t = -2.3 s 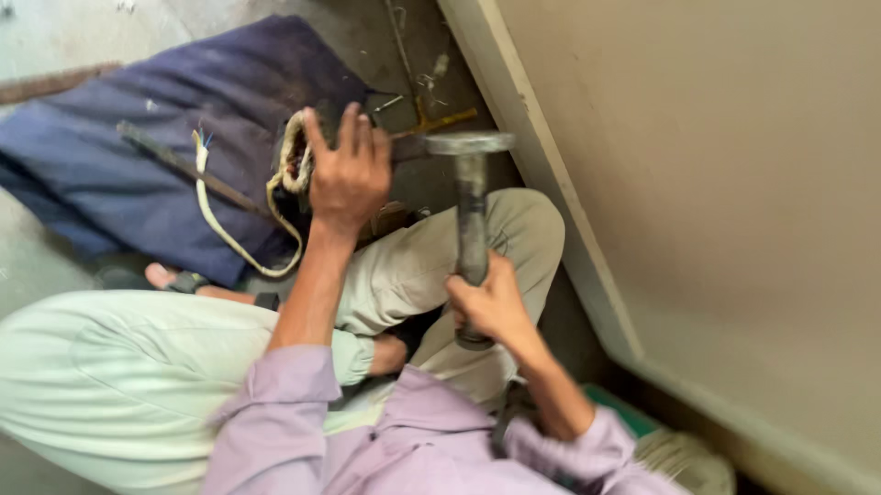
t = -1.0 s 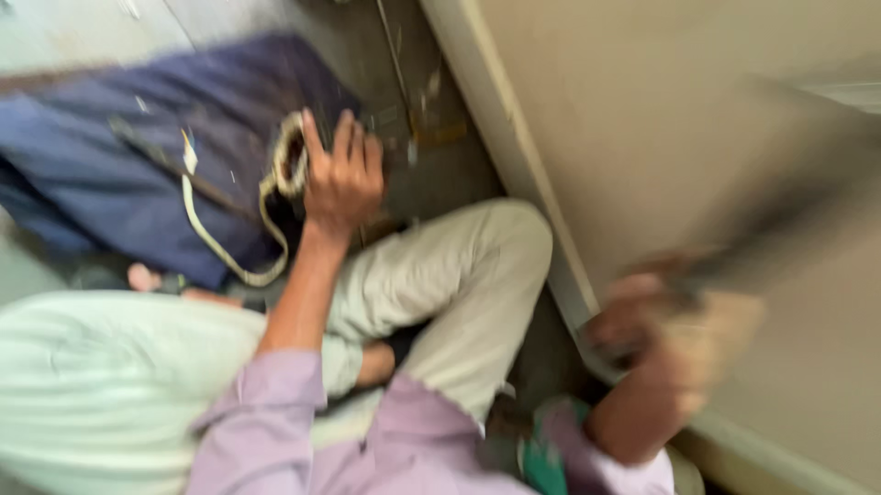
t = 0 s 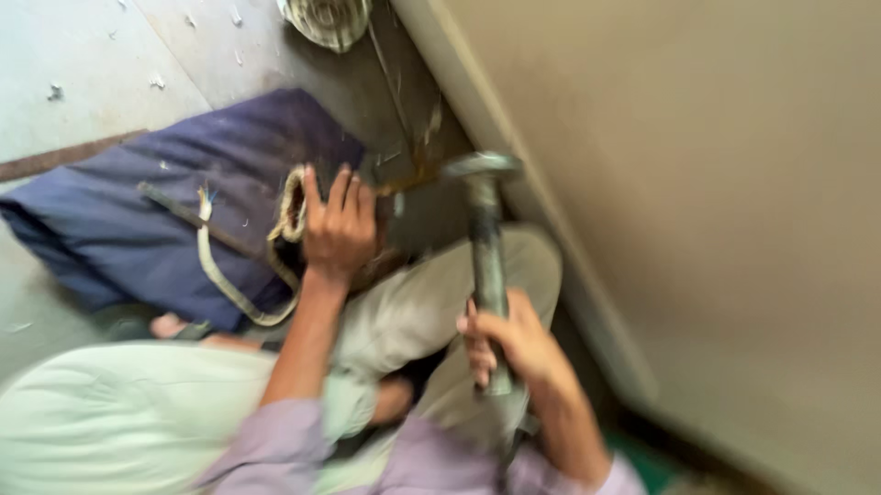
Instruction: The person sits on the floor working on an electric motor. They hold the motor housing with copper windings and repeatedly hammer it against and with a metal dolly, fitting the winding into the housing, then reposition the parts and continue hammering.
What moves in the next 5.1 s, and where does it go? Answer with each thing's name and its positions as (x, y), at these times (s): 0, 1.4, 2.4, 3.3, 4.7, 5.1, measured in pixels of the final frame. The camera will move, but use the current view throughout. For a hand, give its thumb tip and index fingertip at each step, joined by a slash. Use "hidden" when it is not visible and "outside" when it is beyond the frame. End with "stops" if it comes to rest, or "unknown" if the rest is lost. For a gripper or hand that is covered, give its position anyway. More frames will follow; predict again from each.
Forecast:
flanged metal shaft (dolly hammer): (487, 264) (458, 217) (464, 214) (456, 215) (441, 212) (446, 218)
motor stator with windings and white cable: (314, 213) (335, 211) (312, 214) (295, 219) (323, 204) (306, 204)
flat dark steel chisel: (374, 206) (337, 154) (231, 136) (214, 224) (311, 205) (370, 216)
left hand: (363, 181)/(357, 172) (355, 178)/(348, 147) (271, 131)/(264, 154) (281, 229)/(232, 230) (334, 180)/(315, 215) (392, 216)/(365, 215)
right hand: (467, 312)/(480, 314) (439, 277)/(443, 274) (440, 271)/(451, 274) (438, 278)/(444, 277) (421, 276)/(430, 274) (428, 278)/(437, 276)

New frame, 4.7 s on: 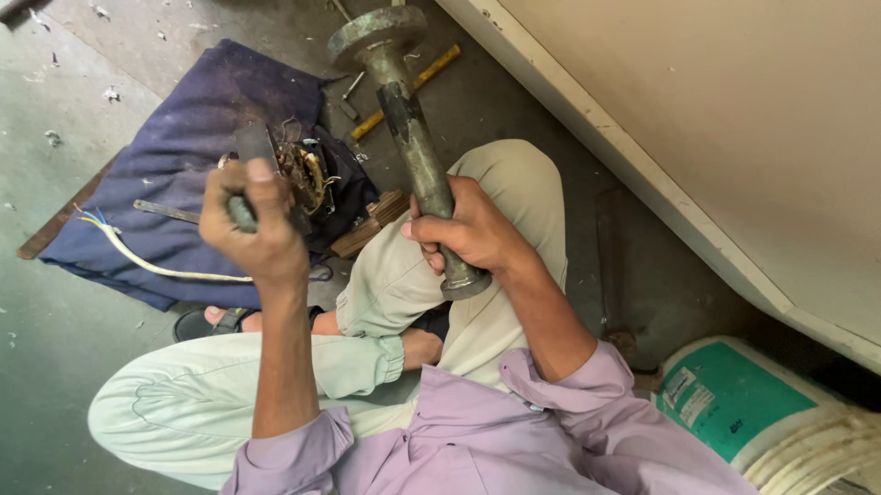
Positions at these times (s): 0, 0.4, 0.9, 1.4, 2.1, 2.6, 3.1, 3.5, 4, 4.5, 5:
flanged metal shaft (dolly hammer): (416, 144) (423, 150) (484, 204) (456, 226) (524, 220) (756, 335) (815, 338) (484, 196) (410, 138) (430, 145) (411, 151)
flat dark steel chisel: (248, 193) (347, 167) (321, 166) (354, 154) (357, 148) (369, 154) (363, 140) (363, 145) (348, 175) (359, 193) (334, 193)
left hand: (257, 158)/(262, 198) (373, 159)/(340, 168) (334, 138)/(315, 150) (363, 132)/(349, 134) (364, 129)/(354, 127) (370, 136)/(363, 128) (371, 128)/(360, 124) (376, 132)/(366, 123) (343, 172)/(332, 153) (337, 209)/(364, 198) (314, 199)/(340, 192)
right hand: (407, 231)/(420, 223) (415, 231)/(429, 223) (439, 268)/(455, 259) (438, 285)/(455, 280) (462, 269)/(476, 268) (527, 268)/(534, 272) (574, 289)/(599, 284) (440, 229)/(455, 228) (376, 185)/(393, 196) (379, 207)/(394, 199) (373, 207)/(379, 210)

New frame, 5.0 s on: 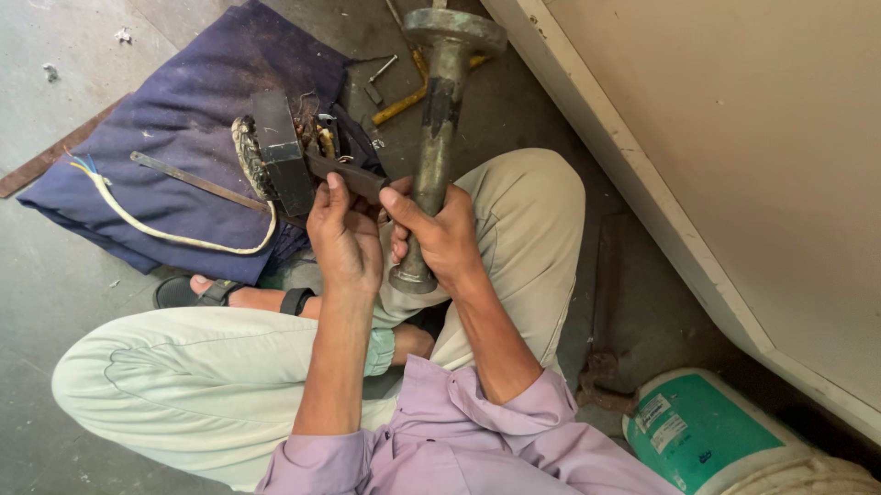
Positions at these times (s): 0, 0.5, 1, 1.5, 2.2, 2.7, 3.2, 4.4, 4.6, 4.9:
flanged metal shaft (dolly hammer): (435, 144) (428, 137) (461, 183) (527, 248) (765, 297) outside (652, 213) (585, 180) (583, 146) (524, 155)
motor stator with windings and white cable: (285, 155) (285, 155) (291, 141) (293, 142) (299, 133) (302, 135) (300, 127) (303, 125) (287, 127) (281, 147)
flat dark steel chisel: (348, 176) (352, 175) (345, 142) (357, 139) (376, 132) (383, 137) (381, 130) (359, 115) (353, 115) (137, 151)
left hand: (327, 179)/(353, 176) (367, 203)/(331, 167) (343, 157)/(343, 126) (355, 149)/(358, 120) (369, 137)/(374, 110) (360, 138)/(366, 110) (358, 138)/(364, 109) (354, 131)/(356, 107) (348, 135)/(339, 108) (199, 154)/(142, 124)
right hand: (388, 196)/(393, 199) (380, 187)/(390, 193) (410, 223)/(423, 229) (473, 292)/(488, 302) (520, 300)/(537, 302) (601, 320)/(597, 327) (527, 282)/(536, 275) (491, 241)/(511, 243) (492, 221)/(511, 226) (471, 224)/(487, 224)

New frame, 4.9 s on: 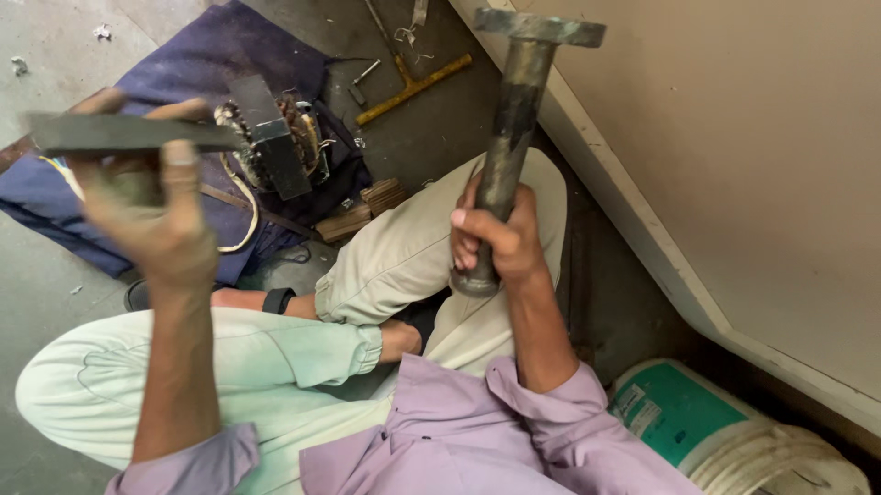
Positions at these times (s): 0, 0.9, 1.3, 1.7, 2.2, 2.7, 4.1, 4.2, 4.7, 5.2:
flanged metal shaft (dolly hammer): (507, 147) (467, 154) (465, 161) (426, 235) (677, 223) (741, 256) (665, 152) (776, 226) (529, 123) (472, 116)
flat dark steel chisel: (131, 135) (284, 163) (320, 171) (341, 151) (359, 137) (355, 140) (354, 132) (353, 130) (361, 123) (348, 142)
left hand: (193, 141)/(136, 109) (302, 171)/(293, 145) (314, 179)/(322, 148) (336, 168)/(337, 132) (363, 150)/(358, 117) (359, 152)/(351, 119) (360, 140)/(348, 110) (363, 141)/(350, 111) (377, 146)/(355, 110) (363, 155)/(351, 132)
right hand: (459, 213)/(474, 213) (434, 221)/(451, 231) (428, 242)/(442, 244) (417, 273)/(431, 270) (506, 255)/(522, 250) (517, 251)/(543, 234) (520, 242)/(543, 241) (541, 241)/(564, 224) (469, 189)/(484, 185) (443, 156)/(451, 152)

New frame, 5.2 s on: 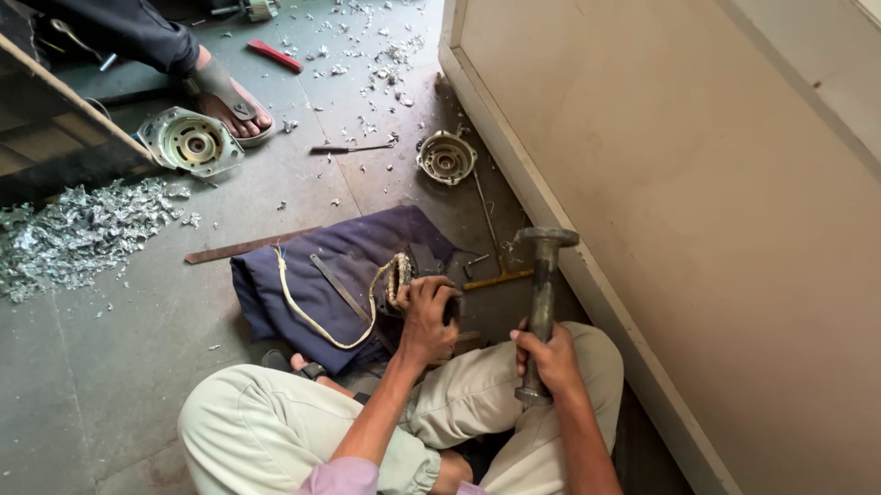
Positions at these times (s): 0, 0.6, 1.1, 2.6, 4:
flanged metal shaft (dolly hammer): (541, 309) (531, 314) (523, 312) (513, 314) (513, 319)
flat dark steel chisel: (449, 305) (433, 363) (366, 310) (339, 266) (435, 252)
left hand: (455, 317)/(454, 299) (445, 343)/(441, 344) (390, 299)/(375, 301) (358, 244)/(359, 268) (450, 266)/(437, 218)
right hand: (515, 331)/(520, 331) (505, 341)/(509, 337) (499, 342)/(500, 341) (491, 345)/(491, 343) (493, 350)/(495, 348)

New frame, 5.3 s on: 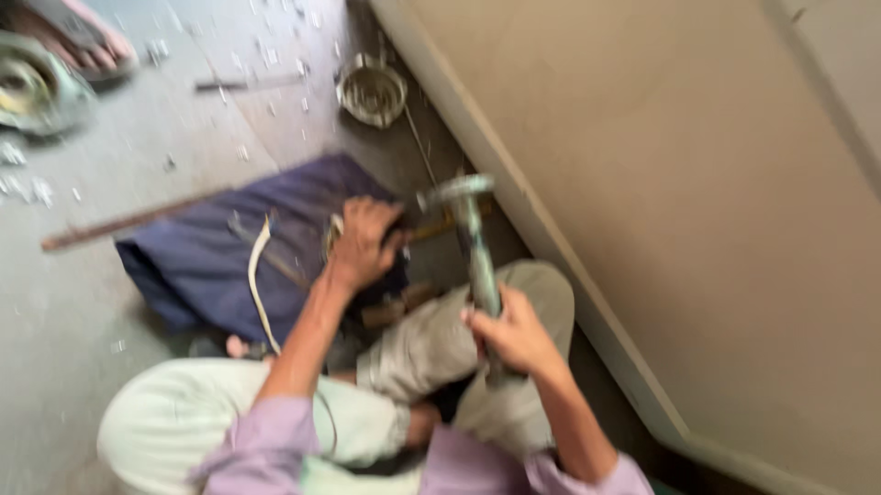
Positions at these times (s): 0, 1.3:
right hand: (461, 316)/(469, 309) (489, 332)/(492, 315)

